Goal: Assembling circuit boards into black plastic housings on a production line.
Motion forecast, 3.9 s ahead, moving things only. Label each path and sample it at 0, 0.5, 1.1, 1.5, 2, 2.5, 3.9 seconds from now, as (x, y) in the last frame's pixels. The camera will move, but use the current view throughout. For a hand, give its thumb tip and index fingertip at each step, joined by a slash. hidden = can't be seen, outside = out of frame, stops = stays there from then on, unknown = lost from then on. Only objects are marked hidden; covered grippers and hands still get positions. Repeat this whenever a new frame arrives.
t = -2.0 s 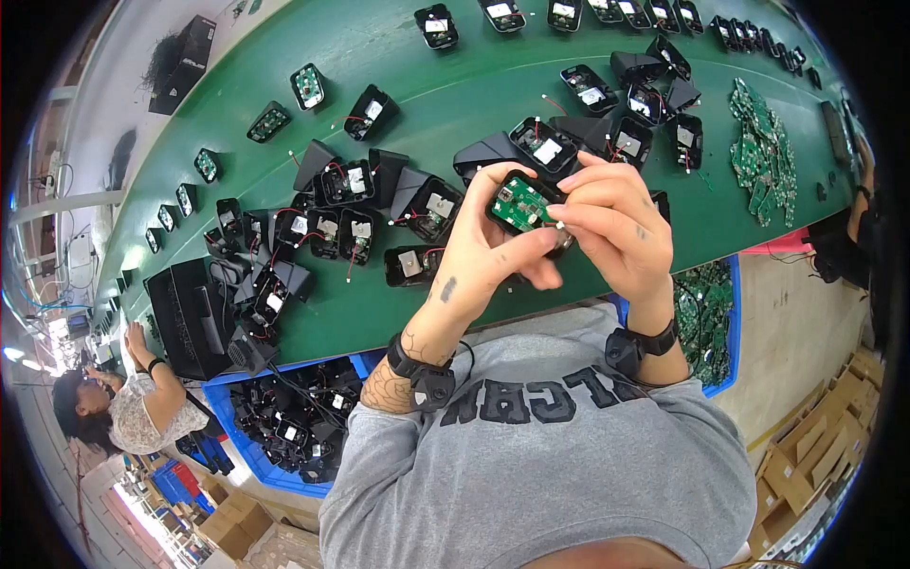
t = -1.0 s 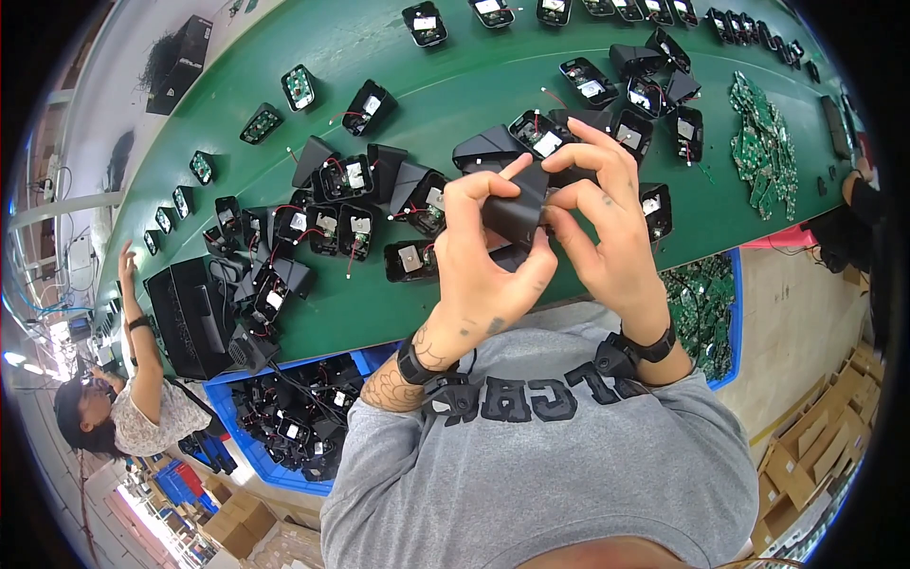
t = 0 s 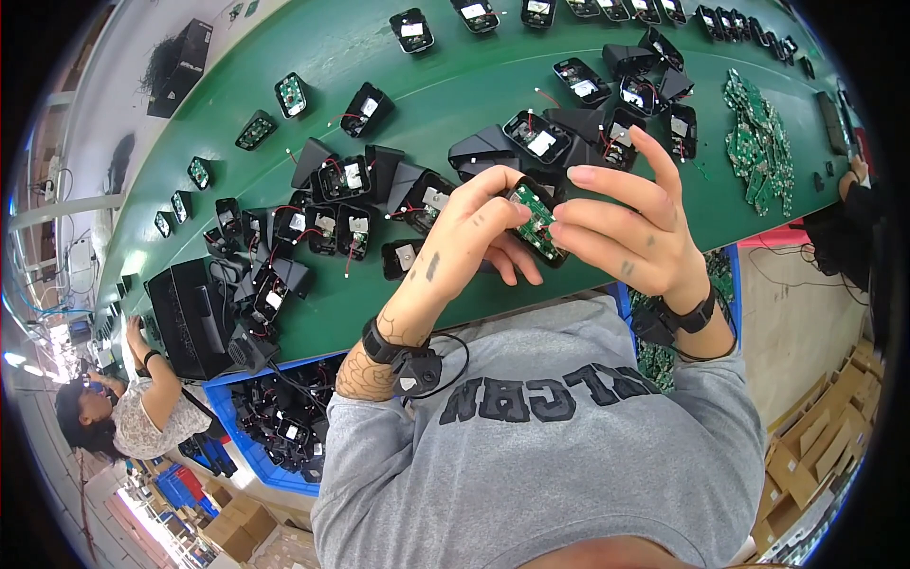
black plastic housing with green circuit board: (536, 219) (529, 192) (369, 25) (316, 76) (306, 77) stops
black plastic housing: (411, 30) (411, 30) (411, 30) (411, 30) (406, 30) (534, 141) (516, 213)
green circuit board: hidden hidden hidden hidden (735, 114) (673, 181) (605, 209)
left hand: (520, 206)/(538, 198) (540, 215)/(509, 162) (324, 63)/(312, 28) (310, 75)/(315, 55) (401, 42)/(392, 22) (493, 183)/(487, 99) (509, 243)/(505, 150)
right hand: (574, 236)/(566, 231) (558, 199)/(562, 189) (749, 141)/(751, 138) (741, 132)/(746, 115) (744, 138)/(747, 121) (693, 166)/(687, 138) (607, 164)/(600, 152)

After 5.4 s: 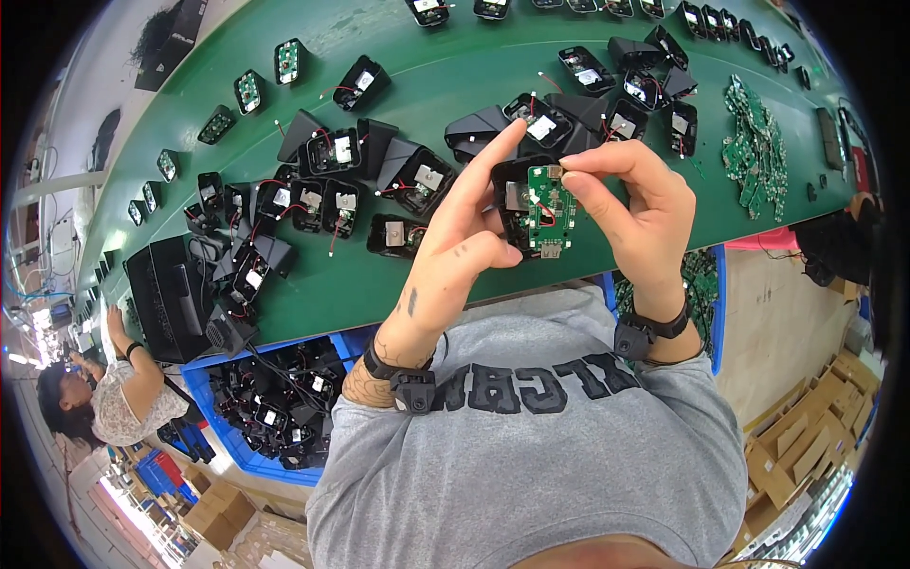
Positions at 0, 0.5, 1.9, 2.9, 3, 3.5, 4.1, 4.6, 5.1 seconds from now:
black plastic housing: (523, 208) (532, 207) (557, 205) (537, 206) (524, 198) stops
green circuit board: (549, 211) (544, 209) (555, 209) (534, 208) (523, 200) (534, 199) (545, 205) (523, 203) (527, 202)
left hand: (511, 249)/(512, 124) (548, 250)/(517, 129) (558, 233)/(533, 133) (535, 229)/(536, 180) (535, 217)/(530, 171) (530, 215)/(531, 162) (538, 222)/(540, 161) (501, 199)/(530, 200) (529, 218)/(538, 168)
right hand: (567, 185)/(568, 165) (559, 177)/(562, 161) (550, 209)/(549, 148) (571, 201)/(571, 196) (564, 208)/(569, 202) (556, 214)/(565, 208) (565, 214)/(568, 209) (593, 244)/(589, 224) (563, 213)/(560, 193)

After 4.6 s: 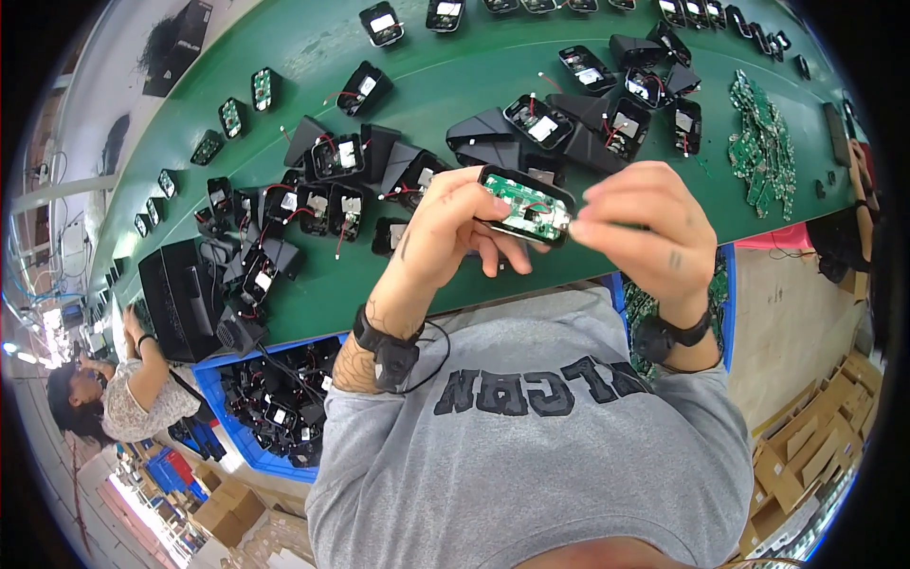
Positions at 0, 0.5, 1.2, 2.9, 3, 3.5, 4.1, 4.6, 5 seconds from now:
black plastic housing: (525, 206) (523, 203) (491, 178) (292, 67) stops
black plastic housing: (381, 24) (381, 24) (381, 24) (489, 175) (500, 184) (517, 210) (526, 213) (537, 218) (545, 214)
green circuit board: (525, 206) (529, 204) (497, 180) (288, 66) stops
green circuit board: hidden hidden hidden (661, 202) (648, 210) (564, 248) (571, 230) (543, 219) (544, 214)
left hand: (499, 203)/(529, 203) (527, 221)/(536, 171) (515, 188)/(475, 113) (439, 130)/(470, 86) (460, 153)/(489, 106) (500, 204)/(511, 147) (514, 211)/(516, 146) (536, 236)/(523, 150) (557, 248)/(525, 144)
right hand: (592, 247)/(585, 226) (561, 215)/(557, 195) (555, 223)/(535, 176) (680, 168)/(675, 137) (666, 173)/(662, 147) (582, 222)/(592, 194) (582, 202)/(592, 177) (560, 201)/(563, 180) (551, 203)/(551, 154)

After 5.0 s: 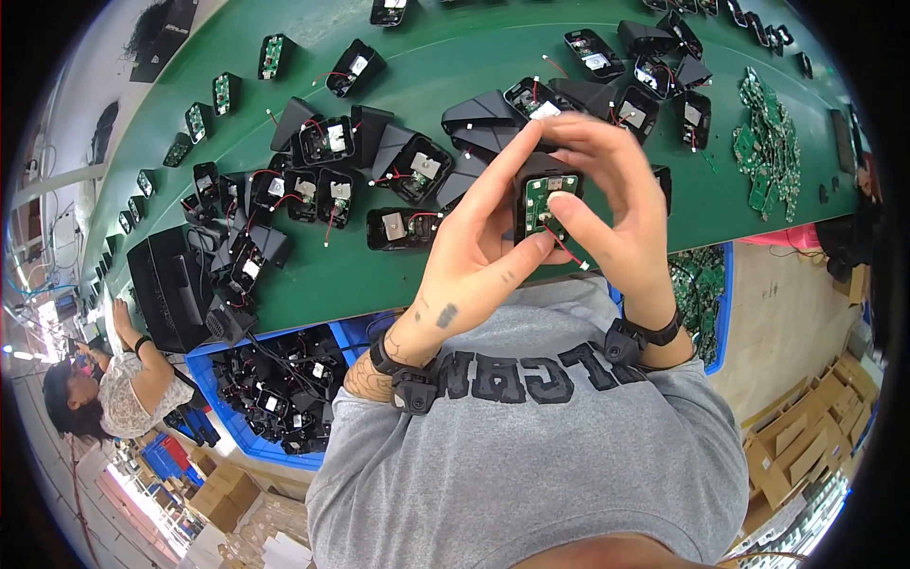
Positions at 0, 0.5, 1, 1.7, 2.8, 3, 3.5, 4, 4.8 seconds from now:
black plastic housing: (547, 203) (563, 197) (583, 189) (595, 163) (559, 127) (552, 128) (544, 159) (532, 161) (535, 166)
green circuit board: (547, 205) (555, 199) (558, 191) (541, 158) (552, 133) (556, 139) (545, 160) (554, 164) (555, 176)
left hand: (560, 242)/(529, 128) (546, 224)/(536, 134) (548, 214)/(550, 139) (557, 185)/(525, 111) (577, 161)/(522, 88) (578, 157)/(517, 84) (541, 180)/(534, 119) (541, 185)/(517, 128) (545, 193)/(516, 128)
right hand: (555, 193)/(558, 141) (569, 201)/(548, 147) (578, 202)/(555, 133) (626, 185)/(632, 84) (586, 166)/(595, 136) (588, 167)/(593, 141) (590, 170)/(574, 162) (574, 186)/(576, 186) (577, 193)/(580, 190)

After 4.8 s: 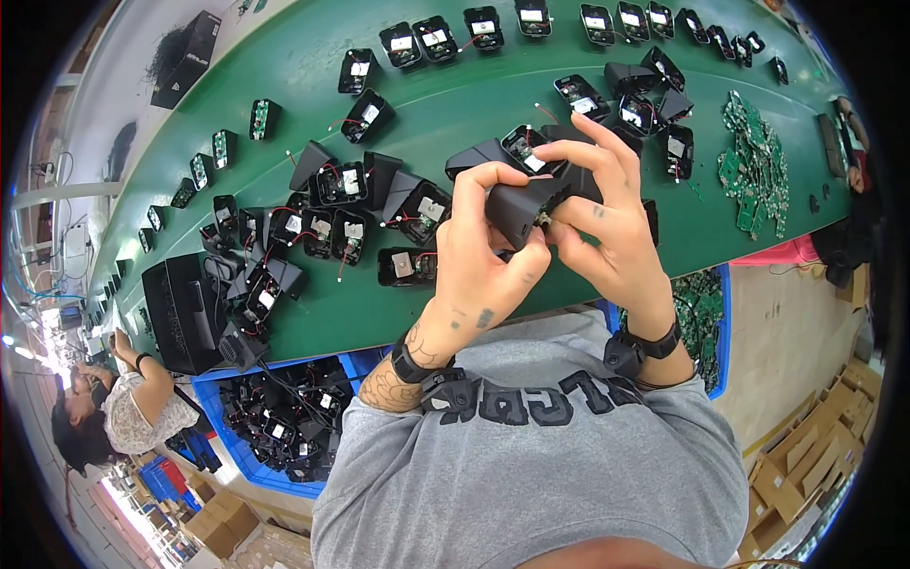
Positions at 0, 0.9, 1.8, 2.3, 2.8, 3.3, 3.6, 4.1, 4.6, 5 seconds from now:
black plastic housing: (525, 209) (541, 212) (511, 209) (513, 223) (514, 211) outside (264, 100) (254, 125) stops
black plastic housing: (355, 71) (355, 71) (355, 71) (355, 71) (355, 71) (355, 71) (355, 71) (323, 82) (365, 145) (481, 216)
green circuit board: (545, 216) hidden (512, 213) (507, 229) (365, 140) (310, 112) (292, 103) (280, 110) (252, 127) (252, 127)
green circuit board: hidden hidden hidden hidden hidden hidden hidden hidden (665, 183) (536, 219)
left hand: (536, 232)/(509, 175) (547, 245)/(528, 193) (506, 213)/(506, 178) (499, 220)/(519, 208) (526, 228)/(503, 175) (345, 121)/(315, 62) (288, 111)/(285, 87) (331, 88)/(320, 74) (390, 135)/(391, 105) (500, 217)/(492, 166)
right hand: (564, 231)/(567, 228) (564, 213)/(545, 199) (560, 236)/(543, 219) (551, 245)/(538, 235) (536, 218)/(542, 207) (685, 160)/(675, 152) (726, 171)/(741, 171) (761, 181)/(772, 165) (683, 169)/(676, 146) (549, 178)/(543, 164)

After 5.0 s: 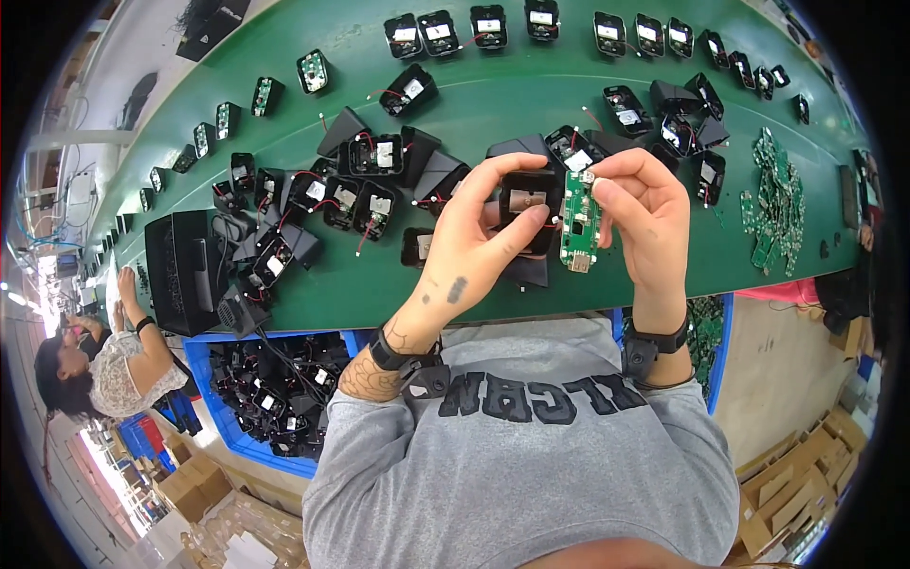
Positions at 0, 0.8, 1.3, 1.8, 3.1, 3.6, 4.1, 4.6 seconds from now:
black plastic housing: (528, 211) (540, 220) (545, 222) (564, 224) (567, 242) (559, 224) (555, 217) (559, 233)
green circuit board: (579, 222) (554, 223) (551, 220) (564, 220) (566, 242) (564, 227) (568, 225) (554, 231)
left hand: (542, 214)/(541, 162) (551, 264)/(542, 150) (574, 258)/(539, 150) (570, 253)/(556, 163) (566, 244)/(563, 200) (555, 244)/(558, 190) (559, 241)/(560, 190) (539, 214)/(559, 212)
right hand: (598, 184)/(593, 170) (570, 206)/(571, 182) (578, 200)/(581, 181) (558, 224)/(552, 170) (601, 245)/(597, 245) (586, 248)/(593, 246) (582, 235)/(583, 232) (603, 263)/(592, 242)

